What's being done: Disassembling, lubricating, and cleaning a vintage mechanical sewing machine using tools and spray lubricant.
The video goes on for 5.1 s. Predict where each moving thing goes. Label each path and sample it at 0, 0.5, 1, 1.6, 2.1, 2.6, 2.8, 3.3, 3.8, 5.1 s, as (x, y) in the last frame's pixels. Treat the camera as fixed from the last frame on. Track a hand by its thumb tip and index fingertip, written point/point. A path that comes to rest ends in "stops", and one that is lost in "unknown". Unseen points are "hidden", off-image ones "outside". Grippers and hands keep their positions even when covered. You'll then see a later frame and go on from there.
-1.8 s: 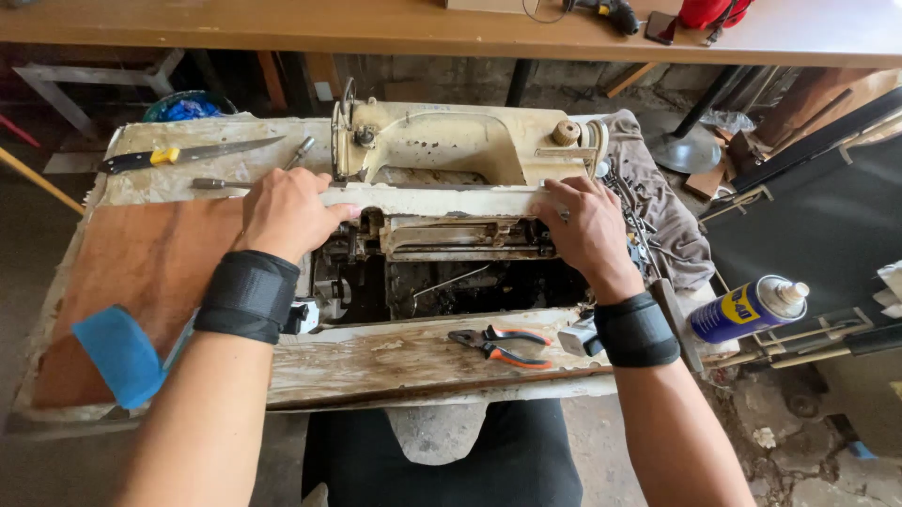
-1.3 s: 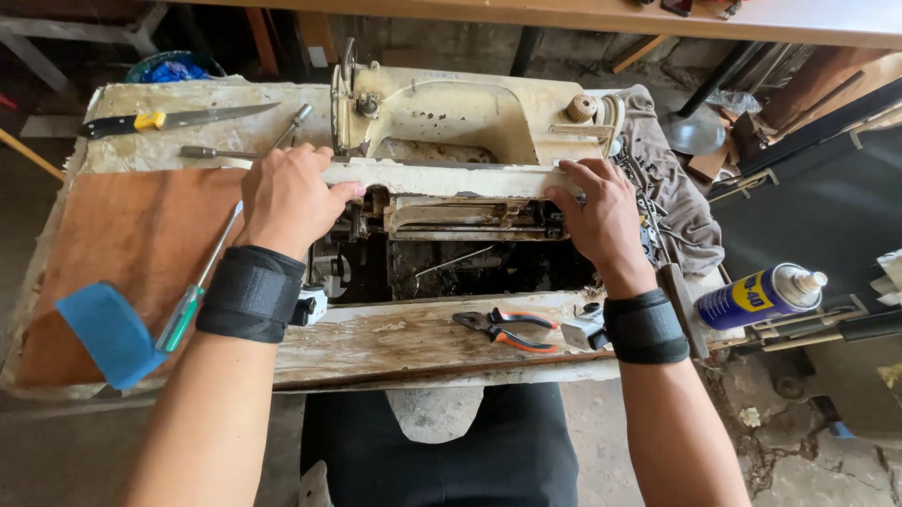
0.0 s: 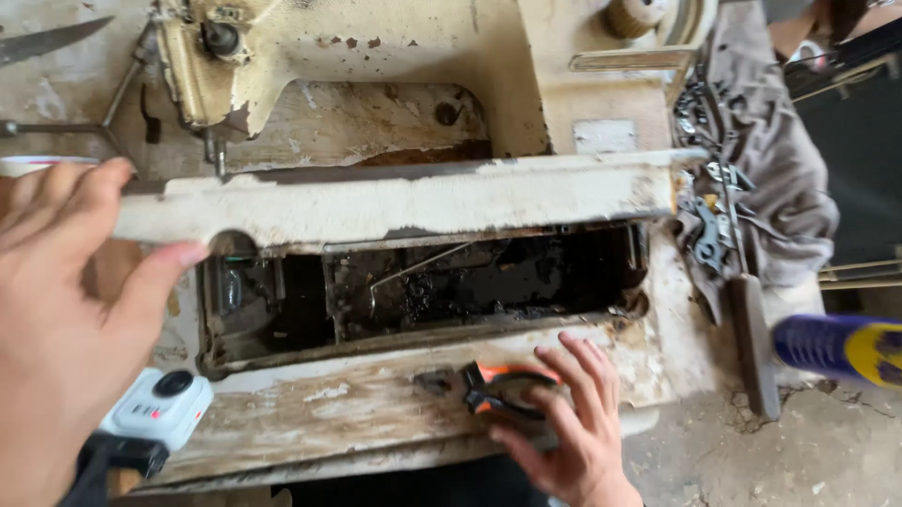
thin bent metal tube: (420, 263) (420, 263) (420, 263) (420, 263) (422, 271) (431, 276) (416, 285) (449, 320) (466, 316) (496, 469)
left hand: (194, 245)/(116, 173) (175, 279)/(96, 199) (162, 240)/(44, 157) (319, 359)/(336, 339) (347, 347)/(349, 336) (343, 351)/(332, 352) (341, 361)/(328, 355) (351, 393)/(364, 369) (362, 427)/(384, 396) outside
right hand: (494, 423)/(527, 384) (499, 419)/(511, 395) (493, 424)/(496, 397) (503, 441)/(510, 412) (504, 456)/(514, 414) (506, 452)/(514, 410) (506, 454)/(514, 415) (507, 460)/(520, 423) (507, 462)/(518, 426) outside

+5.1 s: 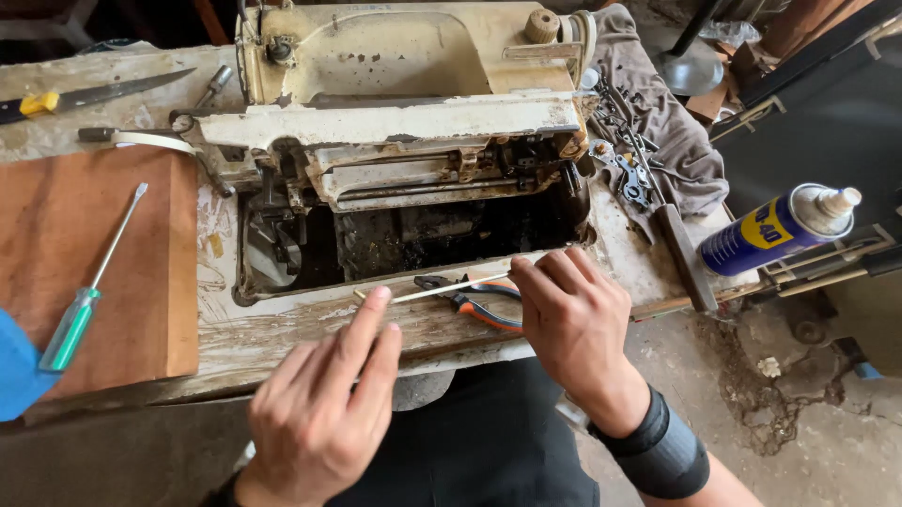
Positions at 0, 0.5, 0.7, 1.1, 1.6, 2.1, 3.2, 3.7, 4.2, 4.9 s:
thin bent metal tube: (451, 287) (447, 317) (436, 314) (431, 300) (439, 253) (434, 198) (460, 177) (458, 178) (470, 164) (443, 199)
left hand: (392, 349)/(390, 327) (426, 367)/(436, 324) (411, 357)/(417, 313) (394, 332)/(397, 290) (398, 267)/(396, 247) (402, 197)/(401, 201) (413, 171)/(405, 193) (403, 176)/(396, 196) (411, 144)/(403, 168) (402, 209)/(399, 213)
right hand: (520, 277)/(511, 265) (509, 296)/(504, 286) (496, 296)/(495, 290) (481, 291)/(480, 285) (517, 317)/(531, 291) (553, 342)/(571, 315) (556, 351)/(568, 323) (553, 357)/(567, 326) (555, 356)/(568, 326) (553, 366)/(569, 332)

